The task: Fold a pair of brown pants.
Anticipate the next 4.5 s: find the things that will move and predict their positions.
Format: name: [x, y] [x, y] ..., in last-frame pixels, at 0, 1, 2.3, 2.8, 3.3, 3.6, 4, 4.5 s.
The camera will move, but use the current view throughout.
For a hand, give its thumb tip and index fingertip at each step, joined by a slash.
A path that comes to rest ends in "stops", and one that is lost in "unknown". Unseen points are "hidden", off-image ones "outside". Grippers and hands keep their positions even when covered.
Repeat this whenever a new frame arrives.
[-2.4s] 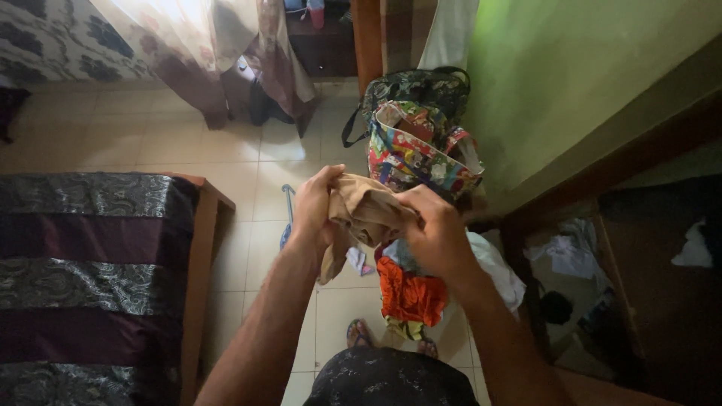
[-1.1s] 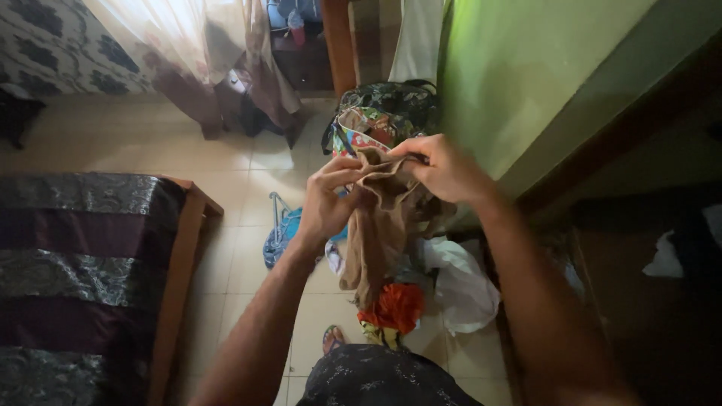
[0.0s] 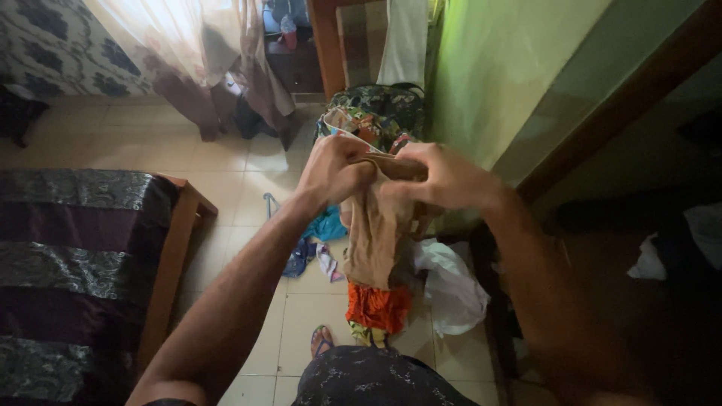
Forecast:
brown pants: [376, 221] [333, 196] [322, 183] [326, 188] [369, 203] [386, 216] [388, 220] [395, 216]
left hand: [366, 171]/[351, 167] [311, 157]/[321, 142] [304, 120]/[299, 112] [306, 130]/[308, 120] [343, 172]/[355, 149] [369, 171]/[379, 157] [384, 187]/[394, 169] [394, 173]/[395, 165]
right hand: [391, 187]/[394, 177] [346, 153]/[348, 143] [355, 144]/[362, 131] [366, 154]/[379, 125] [410, 158]/[422, 136] [435, 172]/[450, 157] [436, 186]/[458, 164] [424, 198]/[428, 181]

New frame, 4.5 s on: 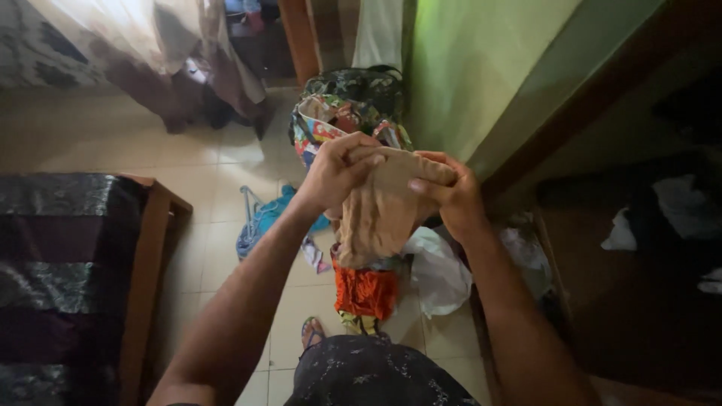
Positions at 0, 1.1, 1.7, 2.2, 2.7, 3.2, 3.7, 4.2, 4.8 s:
brown pants: [384, 203] [329, 199] [315, 183] [319, 201] [299, 205] [332, 196] [369, 222] [377, 224] [385, 213]
left hand: [380, 159]/[380, 150] [297, 127]/[296, 137] [290, 175]/[272, 119] [289, 175]/[305, 144] [299, 172]/[310, 154] [318, 147]/[320, 139] [342, 168]/[342, 177] [357, 173]/[353, 154] [358, 182]/[361, 176]
right hand: [412, 182]/[415, 165] [362, 142]/[357, 153] [357, 123]/[348, 134] [361, 141]/[362, 135] [338, 193]/[350, 152] [353, 175]/[364, 160] [380, 170]/[377, 162] [412, 164]/[407, 171] [416, 162]/[409, 159]

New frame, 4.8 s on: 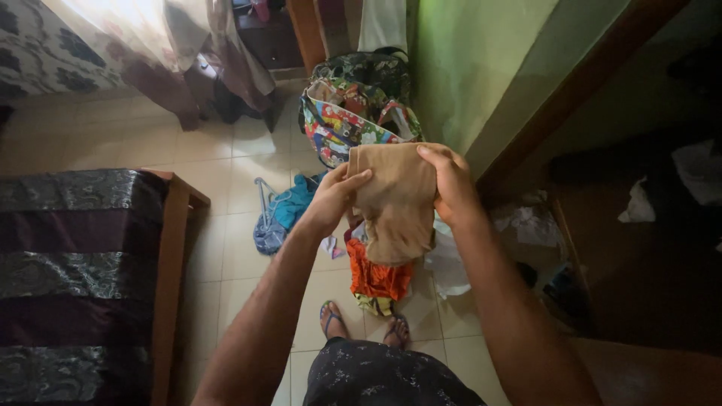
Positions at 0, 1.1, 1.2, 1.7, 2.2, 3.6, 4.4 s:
brown pants: [395, 201] [281, 190] [272, 188] [257, 166] [264, 185] [330, 175] [307, 174]
left hand: [367, 171]/[370, 164] [267, 161]/[270, 129] [250, 158]/[254, 131] [199, 125]/[204, 123] [208, 152]/[200, 118] [294, 153]/[288, 112] [272, 137]/[268, 131]
right hand: [425, 149]/[418, 146] [304, 167]/[297, 132] [296, 162]/[288, 133] [258, 149]/[262, 123] [273, 142]/[280, 137] [356, 102]/[358, 105] [317, 156]/[324, 128]

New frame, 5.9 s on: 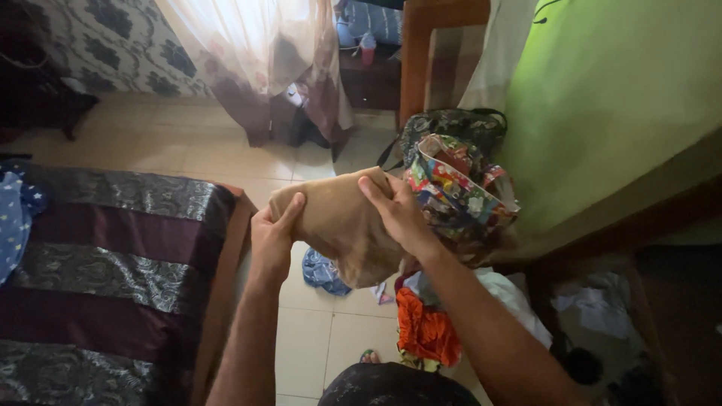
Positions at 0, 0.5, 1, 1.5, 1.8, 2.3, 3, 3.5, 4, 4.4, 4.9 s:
brown pants: [344, 223] [302, 256] [284, 287] [350, 261] [398, 242] [412, 223] [435, 228] [437, 220] [408, 234] [411, 229] [416, 228]
left hand: [297, 197]/[305, 195] [231, 232]/[240, 225] [201, 289]/[207, 278] [296, 256]/[254, 217] [338, 230]/[309, 190] [357, 188]/[356, 180] [396, 214]/[369, 168] [409, 189]/[399, 174] [394, 164]/[390, 158] [365, 161]/[368, 159] [386, 163]/[385, 174]
right hand: [365, 182]/[359, 185] [300, 216]/[291, 199] [281, 266]/[267, 236] [343, 192]/[335, 199] [379, 171]/[371, 169] [421, 158]/[408, 155] [427, 140]/[429, 152] [462, 156]/[452, 151] [434, 212]/[428, 184] [425, 205]/[434, 178] [445, 198]/[439, 191]

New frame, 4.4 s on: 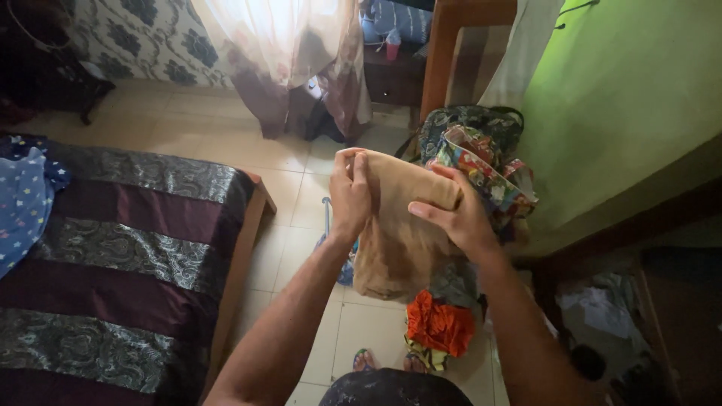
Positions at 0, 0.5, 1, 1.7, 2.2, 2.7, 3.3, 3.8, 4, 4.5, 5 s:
brown pants: [402, 223] [407, 222] [413, 226] [439, 229] [415, 221] [431, 222] [436, 226] [449, 236] [454, 235] [409, 240] [416, 232]
left hand: [359, 153]/[362, 151] [380, 156]/[379, 166] [391, 186]/[384, 155] [404, 206]/[421, 178] [406, 173]/[406, 156] [404, 163]/[412, 165] [412, 188]/[406, 148] [428, 227]/[449, 177] [423, 216]/[446, 182] [417, 190]/[413, 178] [402, 177]/[401, 179]
right hand: [417, 199]/[428, 174] [438, 193]/[433, 187] [447, 178]/[441, 177] [486, 179]/[467, 183] [454, 222]/[460, 197] [464, 190]/[457, 183] [487, 176]/[477, 179] [497, 184]/[494, 176] [500, 186]/[494, 179] [459, 231]/[466, 200] [452, 216]/[455, 200]

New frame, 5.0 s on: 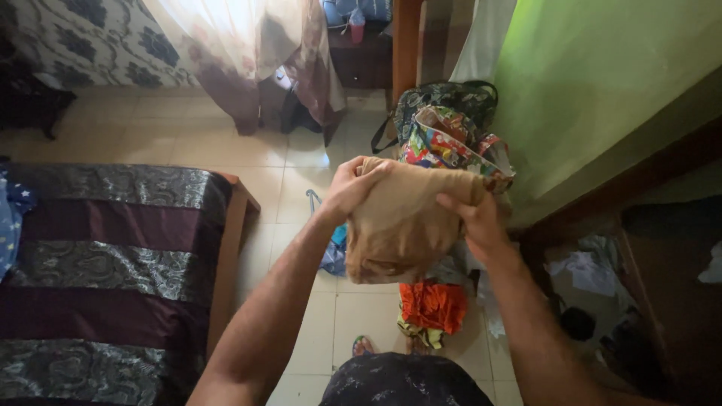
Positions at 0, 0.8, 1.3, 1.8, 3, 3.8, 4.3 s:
brown pants: [406, 220] [411, 220] [415, 218] [420, 209] [419, 209] [423, 229] [422, 251]
left hand: [387, 166]/[387, 168] [383, 163]/[383, 185] [373, 158]/[378, 184] [364, 169]/[376, 178] [360, 151]/[375, 169] [420, 218]/[410, 153] [407, 216]/[411, 207]
right hand: [440, 200]/[443, 184] [466, 171]/[454, 171] [478, 162]/[467, 162] [493, 148]/[461, 145] [482, 174]/[468, 154] [448, 169]/[437, 165] [417, 190]/[412, 193]

